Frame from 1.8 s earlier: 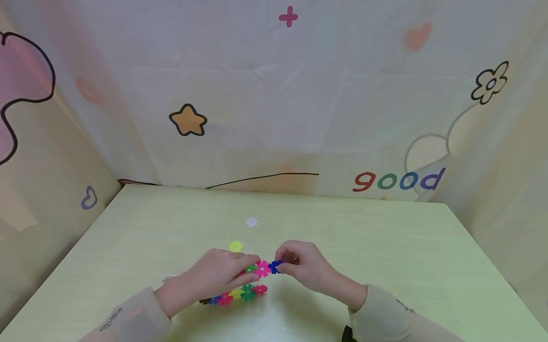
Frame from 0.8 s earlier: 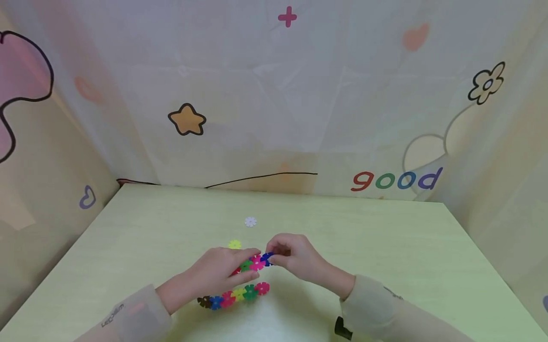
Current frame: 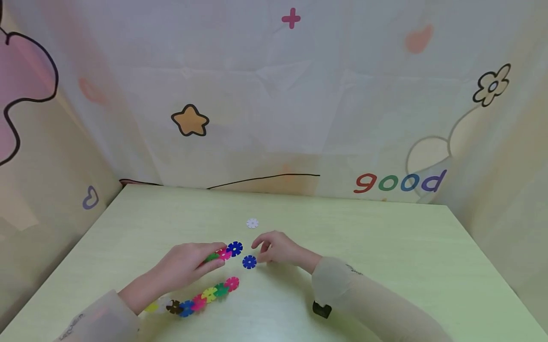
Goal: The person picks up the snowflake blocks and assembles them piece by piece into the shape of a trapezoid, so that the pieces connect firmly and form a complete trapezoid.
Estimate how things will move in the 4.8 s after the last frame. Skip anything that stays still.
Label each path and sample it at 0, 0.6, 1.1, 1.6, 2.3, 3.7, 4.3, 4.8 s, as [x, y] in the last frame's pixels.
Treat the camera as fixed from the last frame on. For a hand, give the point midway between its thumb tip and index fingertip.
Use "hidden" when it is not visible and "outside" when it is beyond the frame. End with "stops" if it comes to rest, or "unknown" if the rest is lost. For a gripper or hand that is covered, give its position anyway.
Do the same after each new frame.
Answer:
multicolored snowflake block chain: [187, 307] [185, 307] [198, 311] [226, 307] [248, 303] [258, 300] stops
dark blue snowflake block: [235, 248] [233, 247] [244, 243] [256, 234] [266, 231] [263, 233] stops
dark blue snowflake block: [249, 262] [251, 263] [265, 257] [272, 247] [273, 245] [272, 243] stops
left hand: [235, 251] [233, 249] [244, 246] [259, 240] [270, 238] [271, 236] [270, 234] [267, 233]
right hand: [259, 249] [257, 257] [271, 252] [278, 242] [278, 245] [275, 243] stops

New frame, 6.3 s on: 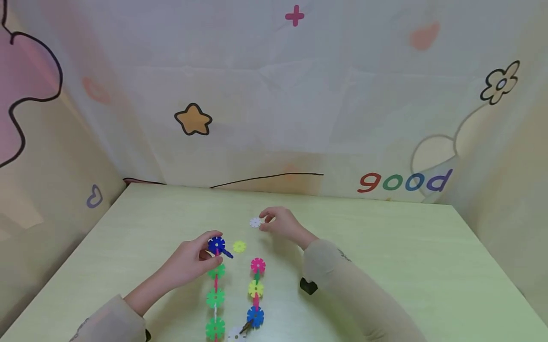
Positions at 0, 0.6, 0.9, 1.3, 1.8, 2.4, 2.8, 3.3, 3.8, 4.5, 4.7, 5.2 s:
multicolored snowflake block chain: [224, 299] [223, 299] [224, 299] [224, 299] [233, 295] [251, 291] [257, 290] [261, 289] [265, 290] stops
dark blue snowflake block: [217, 245] [216, 246] [218, 246] [219, 245] [223, 241] [239, 237] [245, 237] [248, 237] [251, 238] stops
dark blue snowflake block: [227, 254] [226, 254] [228, 255] [229, 253] [235, 248] [251, 244] [257, 244] [259, 243] [262, 245] stops
white snowflake block: [255, 222] [258, 227] [268, 235] [282, 246] [291, 244] [272, 248] [269, 250] [271, 249] [272, 251] stops
left hand: [232, 243] [231, 243] [233, 243] [234, 242] [237, 237] [251, 234] [257, 234] [259, 234] [265, 239] [263, 236] [263, 237] [265, 240]
right hand: [264, 220] [261, 226] [271, 232] [285, 242] [294, 238] [276, 239] [275, 239] [277, 238] [278, 240] stops

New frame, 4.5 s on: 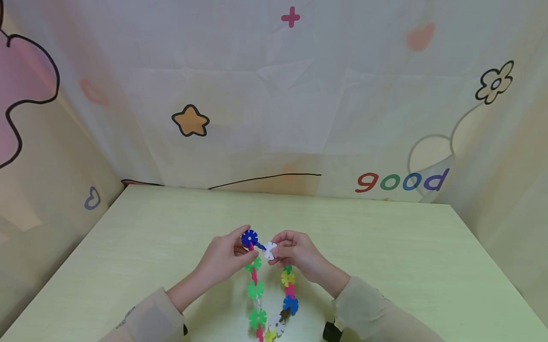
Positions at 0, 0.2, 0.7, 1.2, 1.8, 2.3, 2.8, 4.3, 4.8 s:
multicolored snowflake block chain: [261, 291] [261, 292] [265, 293] [263, 297] [229, 290] [201, 279] [197, 278] [243, 284] [248, 286]
dark blue snowflake block: [249, 238] [249, 240] [249, 242] [240, 247] [200, 244] [171, 235] [166, 234] [222, 235] [228, 235]
dark blue snowflake block: [260, 246] [260, 248] [261, 249] [257, 254] [218, 249] [189, 239] [185, 238] [238, 242] [244, 244]
white snowflake block: [270, 251] [270, 252] [269, 253] [263, 254] [226, 249] [197, 239] [193, 238] [245, 243] [251, 245]
yellow snowflake block: [237, 247] [237, 247] [237, 247] [237, 247] [237, 247] [237, 247] [236, 247] [263, 246] [265, 249]
left hand: [261, 236] [260, 237] [262, 240] [260, 242] [225, 239] [197, 229] [192, 228] [244, 231] [250, 233]
right hand: [276, 241] [276, 242] [276, 243] [270, 245] [262, 234] [250, 237] [243, 241] [272, 242] [272, 243]

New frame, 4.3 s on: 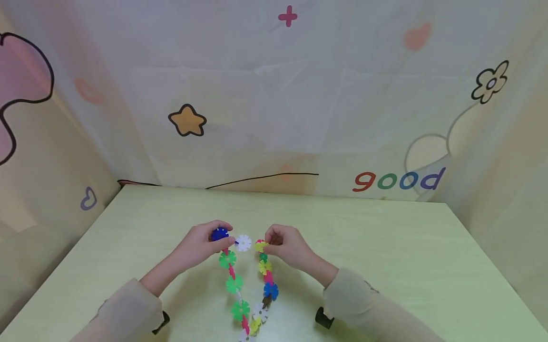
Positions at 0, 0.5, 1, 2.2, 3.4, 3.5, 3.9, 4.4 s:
multicolored snowflake block chain: [241, 284] [246, 285] [247, 286] [251, 289] [264, 303] stops
white snowflake block: [243, 243] [249, 245] [251, 245] [252, 246] [253, 259] [253, 259] [252, 260] [248, 258]
yellow snowflake block: [260, 246] [262, 249] [263, 247] [264, 248] [265, 257] stops
left hand: [242, 231] [248, 233] [250, 231] [252, 235] [268, 256] [268, 256] [266, 257] [263, 256]

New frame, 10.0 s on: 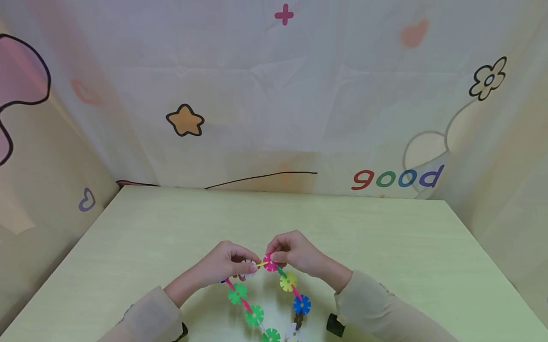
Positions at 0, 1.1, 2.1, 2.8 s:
multicolored snowflake block chain: [261, 310] [256, 303] [266, 243] [258, 236]
dark blue snowflake block: [223, 281] [214, 278] [227, 247] [220, 243]
white snowflake block: [249, 268] [240, 265] [241, 229] [234, 228]
yellow snowflake block: [262, 264] [251, 259] [245, 220] [237, 219]
left hand: [265, 260] [256, 256] [251, 218] [243, 216]
right hand: [272, 252] [301, 292] [295, 218] [286, 214]

